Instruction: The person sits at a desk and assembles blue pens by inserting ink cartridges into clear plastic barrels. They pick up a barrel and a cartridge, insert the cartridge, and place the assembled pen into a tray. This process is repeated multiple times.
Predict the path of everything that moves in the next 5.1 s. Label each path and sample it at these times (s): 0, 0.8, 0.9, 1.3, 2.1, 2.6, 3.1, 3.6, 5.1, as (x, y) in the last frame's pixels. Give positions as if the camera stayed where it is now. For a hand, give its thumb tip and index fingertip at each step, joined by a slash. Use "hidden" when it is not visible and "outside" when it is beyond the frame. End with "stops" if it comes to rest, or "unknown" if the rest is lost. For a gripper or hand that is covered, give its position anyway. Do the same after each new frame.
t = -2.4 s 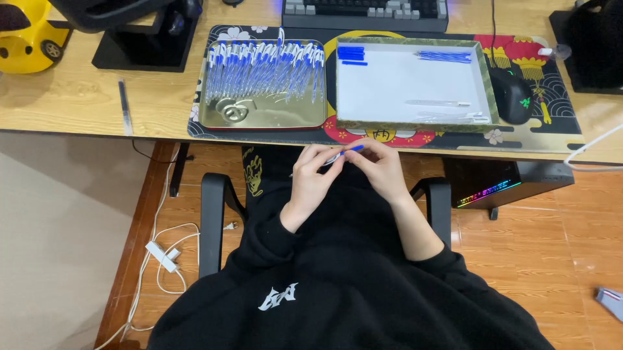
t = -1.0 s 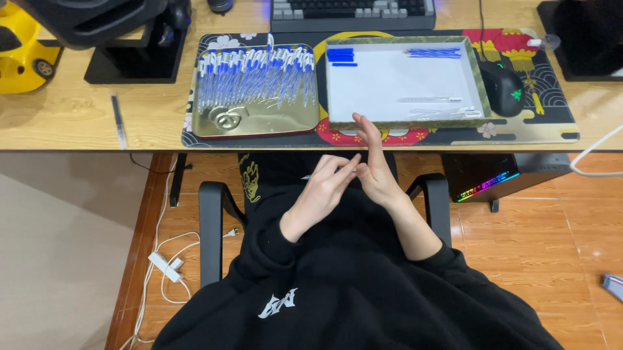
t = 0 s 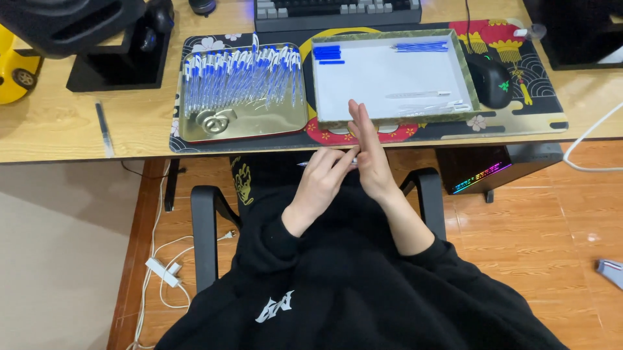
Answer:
clear pen with blue plunger: (336, 162) (332, 154) (334, 161) (270, 98) hidden hidden hidden hidden hidden
clear pen barrel with white clip: (419, 94) (419, 94) (419, 94) (419, 94) (419, 94) (419, 94) (401, 93) (314, 116) (307, 138)
left hand: (355, 164)/(356, 149) (344, 157)/(342, 138) (355, 161)/(354, 142) (275, 115)/(261, 90) (228, 76)/(225, 70) (263, 107)/(265, 99) (262, 106)/(263, 103) (298, 103)/(338, 94) (315, 129)/(328, 129)
right hand: (363, 158)/(361, 104) (394, 150)/(397, 95) (368, 156)/(369, 101) (395, 125)/(406, 94) (431, 62)/(423, 51) (442, 62)/(433, 60) (391, 97)/(392, 94) (325, 153)/(323, 140) (328, 115)/(322, 108)

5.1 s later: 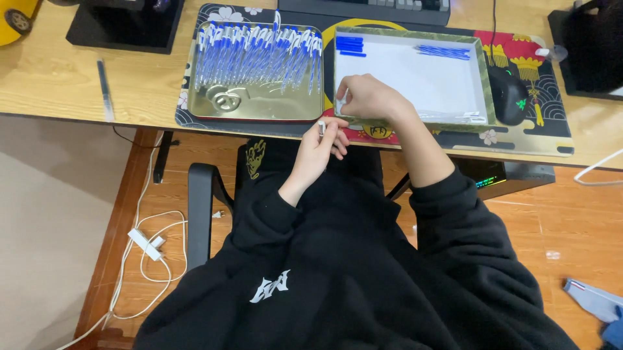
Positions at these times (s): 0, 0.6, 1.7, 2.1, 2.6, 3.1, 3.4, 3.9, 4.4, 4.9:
clear pen barrel with white clip: (322, 131) hidden (360, 209) (356, 203) (341, 165) (342, 169) (341, 169) (333, 168) (332, 166) (328, 160)
blue ink cartridge: hidden hidden hidden hidden hidden hidden hidden hidden (433, 55) (429, 42)
left hand: (332, 123)/(346, 125) (336, 130)/(342, 118) (365, 213)/(378, 203) (351, 209)/(369, 195) (358, 173)/(359, 139) (360, 166)/(363, 159) (359, 166)/(363, 159) (355, 160)/(360, 155) (355, 157)/(360, 155) (348, 152)/(357, 145)
right hand: (345, 110)/(340, 101) (350, 83)/(354, 78) (391, 151)/(380, 154) (377, 192)/(377, 200) (358, 179)/(355, 172) (366, 165)/(365, 163) (364, 166)/(365, 162) (364, 161)/(363, 151) (440, 67)/(443, 59) (432, 55)/(432, 50)

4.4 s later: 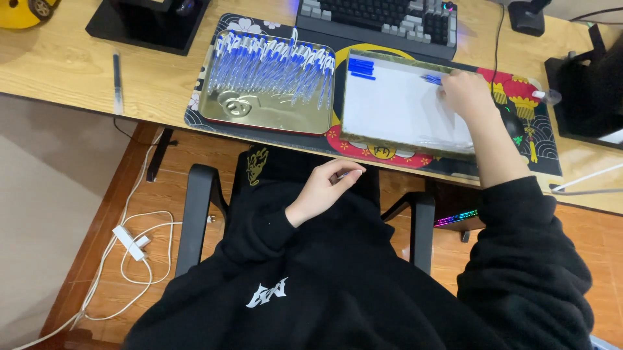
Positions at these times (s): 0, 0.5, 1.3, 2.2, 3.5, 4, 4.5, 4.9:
clear pen barrel with white clip: (336, 177) (332, 171) (343, 176) (325, 172) (296, 139) (338, 171) stops
blue ink cartridge: (437, 83) (436, 69) (371, 171) hidden hidden hidden hidden hidden
blue pen plunger: (363, 77) (363, 77) (363, 77) (363, 77) (370, 81) (370, 167) stops
black computer mouse: (511, 126) (511, 126) (511, 126) (508, 123) (524, 143) stops
left hand: (359, 171)/(364, 169) (352, 165)/(361, 159) (359, 175)/(363, 171) (344, 167)/(349, 164) (296, 100)/(299, 103) (360, 172)/(360, 168) stops
right hand: (443, 94)/(447, 87) (438, 82)/(439, 77) (387, 165)/(379, 146) (505, 130)/(519, 115) (383, 87)/(373, 80) (373, 170)/(369, 162) (364, 175)/(360, 168) (367, 172)/(364, 168)

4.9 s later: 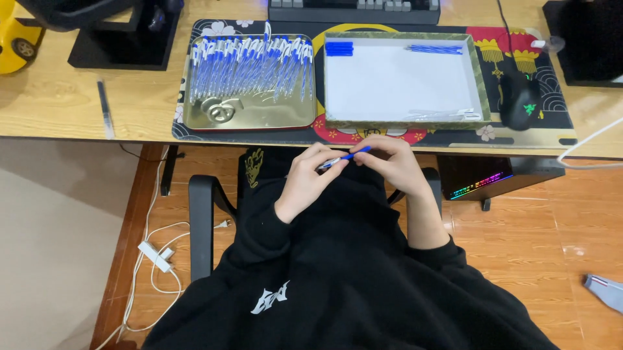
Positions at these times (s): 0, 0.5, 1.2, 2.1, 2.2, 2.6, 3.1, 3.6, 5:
clear pen barrel with white clip: (326, 164) (332, 163) (329, 163) (335, 171) (343, 169) (358, 163) (347, 170) (350, 167) hidden
left hand: (345, 162)/(347, 154) (347, 159)/(347, 152) (344, 157)/(346, 150) (353, 172)/(355, 174) (358, 175)/(360, 173) (355, 169)/(360, 155) (360, 173)/(362, 168) (360, 171)/(360, 164) (270, 41)/(264, 29)
right hand: (355, 156)/(351, 153) (351, 157)/(347, 153) (357, 150)/(353, 148) (340, 168)/(344, 117) (349, 164)/(352, 111) (367, 166)/(365, 112) (352, 170)/(355, 116) (356, 167)/(352, 118) (493, 76)/(488, 68)

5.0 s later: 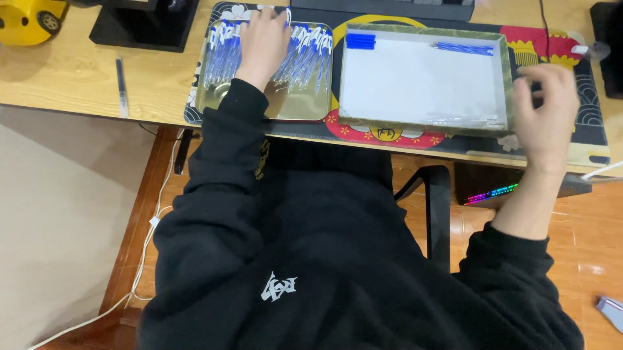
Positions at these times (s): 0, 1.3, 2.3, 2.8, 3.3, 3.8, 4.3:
black computer mouse: (536, 94) (548, 96) (545, 91) (554, 90) (557, 82) (563, 102) (588, 108)
left hand: (290, 27)/(285, 14) (366, 137)/(372, 121) (462, 317)/(440, 257) (472, 275)/(439, 233) (353, 159)/(349, 176) (359, 167)/(352, 182) (366, 162)/(362, 174)
right hand: (524, 82)/(519, 73) (536, 99)/(558, 81) (534, 95)/(556, 74) (536, 85)/(558, 71) (537, 87)/(563, 68) (552, 104)/(577, 86) (564, 107)/(586, 94)

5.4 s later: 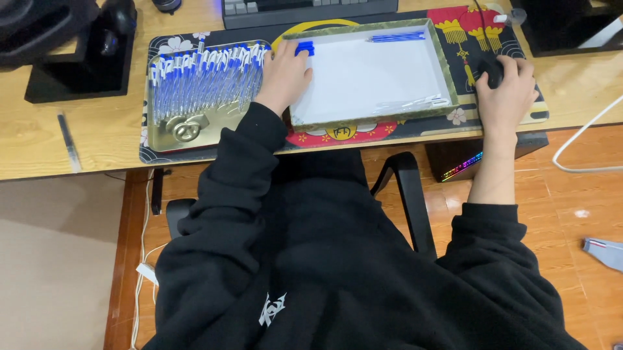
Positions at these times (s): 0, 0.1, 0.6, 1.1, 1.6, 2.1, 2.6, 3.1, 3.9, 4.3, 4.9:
black computer mouse: (491, 72) (490, 71) (489, 71) (489, 72) (489, 72) (478, 75) (465, 80) (462, 87) stops
clear pen barrel with white clip: hidden hidden hidden hidden hidden hidden (408, 101) (408, 101) (400, 93) (322, 135) (296, 158)
left hand: (311, 67)/(309, 54) (311, 67)/(308, 55) (311, 68)/(306, 55) (311, 68)/(305, 55) (312, 67)/(306, 54) (311, 67)/(305, 52) (310, 67)/(307, 48) (331, 174)/(337, 164) (325, 164)/(334, 156) (315, 124)/(353, 131) (300, 143)/(318, 139)
right hand: (486, 74)/(499, 59) (486, 75)/(497, 59) (487, 74)/(498, 59) (486, 73)/(499, 59) (486, 74)/(498, 59) (475, 76)/(486, 57) (468, 80)/(478, 61) (406, 92)/(408, 89) (398, 90)/(397, 91) (327, 162)/(311, 160) (301, 127)/(297, 117)

